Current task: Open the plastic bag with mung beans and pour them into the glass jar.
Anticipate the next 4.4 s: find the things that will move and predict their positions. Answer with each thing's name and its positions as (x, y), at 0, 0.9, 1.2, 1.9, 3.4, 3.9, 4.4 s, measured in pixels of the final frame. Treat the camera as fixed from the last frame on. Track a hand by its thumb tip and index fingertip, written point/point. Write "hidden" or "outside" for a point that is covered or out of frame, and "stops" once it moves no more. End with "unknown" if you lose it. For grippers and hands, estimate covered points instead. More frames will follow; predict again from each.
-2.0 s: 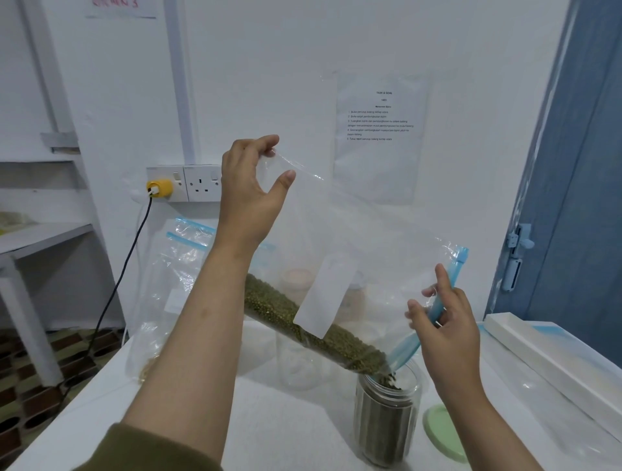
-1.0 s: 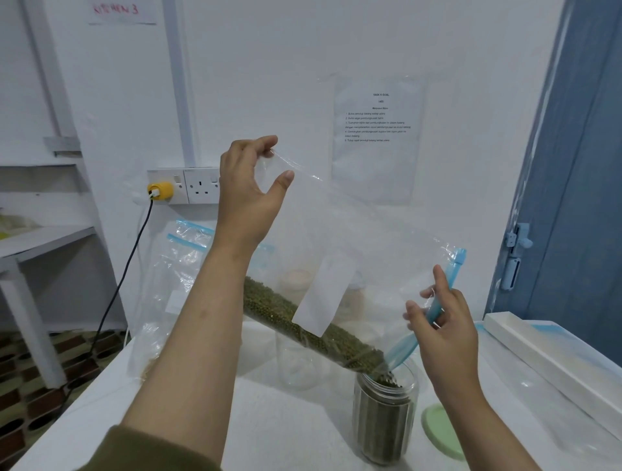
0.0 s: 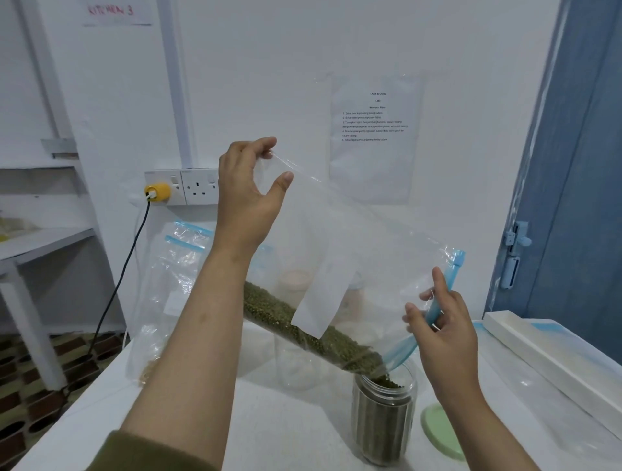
right hand: (410, 304)/(435, 265) (410, 304)/(437, 266) (410, 304)/(436, 265) (411, 305)/(438, 267) (411, 306)/(433, 275) (363, 264)/(362, 240) (363, 248)/(357, 213)

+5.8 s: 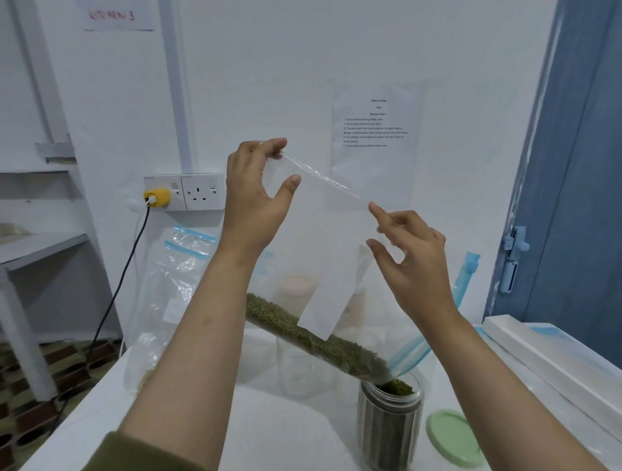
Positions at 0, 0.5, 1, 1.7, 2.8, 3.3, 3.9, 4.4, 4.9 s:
clear zip bag of mung beans: (337, 278) (339, 278) (337, 279) (335, 278) (331, 278) (324, 281) (323, 278) (326, 273) (329, 274)
left hand: (297, 175)/(284, 142) (298, 175)/(287, 143) (299, 176)/(288, 144) (300, 172)/(287, 140) (297, 186)/(281, 149) (300, 210)/(262, 166) (302, 207)/(265, 157) (305, 202)/(270, 149) (308, 201)/(274, 148)
right hand: (372, 241)/(374, 205) (375, 241)/(376, 207) (369, 251)/(362, 217) (374, 246)/(369, 215) (371, 247)/(370, 217) (365, 246)/(364, 216) (364, 242)/(366, 211) (369, 240)/(369, 208) (372, 242)/(372, 209)

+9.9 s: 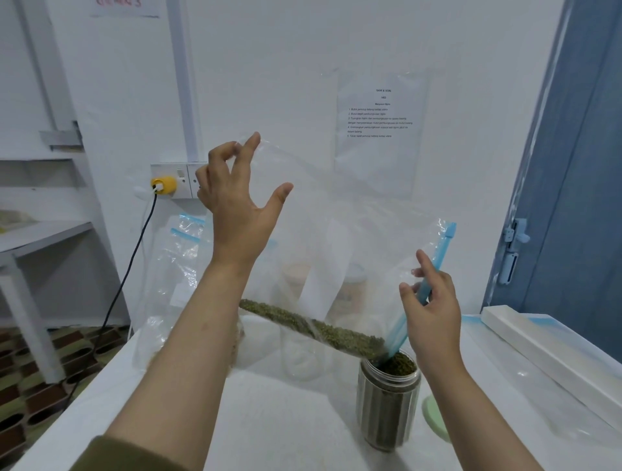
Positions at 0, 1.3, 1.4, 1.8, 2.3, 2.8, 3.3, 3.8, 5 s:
clear zip bag of mung beans: (323, 260) (299, 349) (299, 350) (298, 350) (293, 353) (294, 349) (296, 343) (293, 339) (301, 338)
left hand: (289, 180)/(255, 138) (257, 339)/(237, 327) (260, 334)/(246, 329) (220, 357)/(246, 315) (282, 325)/(256, 303) (334, 302)/(321, 265) (325, 282)/(324, 256) (315, 274)/(314, 247) (312, 277)/(307, 247)
right hand: (405, 281)/(420, 250) (356, 319)/(358, 279) (355, 320)/(354, 280) (357, 317)/(359, 278) (347, 326)/(344, 289) (356, 318)/(353, 279) (381, 319)/(387, 286) (387, 327)/(391, 292) (394, 347)/(388, 310)

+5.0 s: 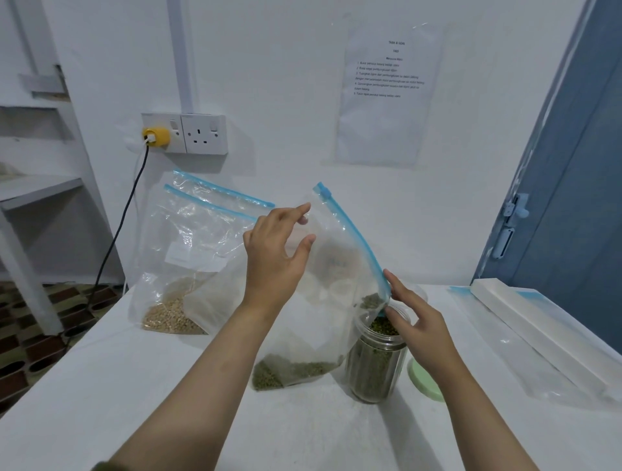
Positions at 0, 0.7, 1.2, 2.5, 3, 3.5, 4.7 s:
clear zip bag of mung beans: (296, 296) (290, 294) (293, 294) (263, 278) (200, 270) (199, 273) (213, 268)
left hand: (311, 236)/(307, 206) (300, 229)/(296, 198) (300, 225)/(293, 194) (223, 226)/(196, 192) (156, 217)/(128, 190) (178, 224)/(160, 205) (358, 301)/(359, 284)
right hand: (387, 309)/(385, 274) (393, 295)/(389, 261) (397, 287)/(404, 254) (327, 248)/(324, 219) (242, 226)/(256, 196) (235, 226)/(255, 199) (433, 307)/(430, 287)

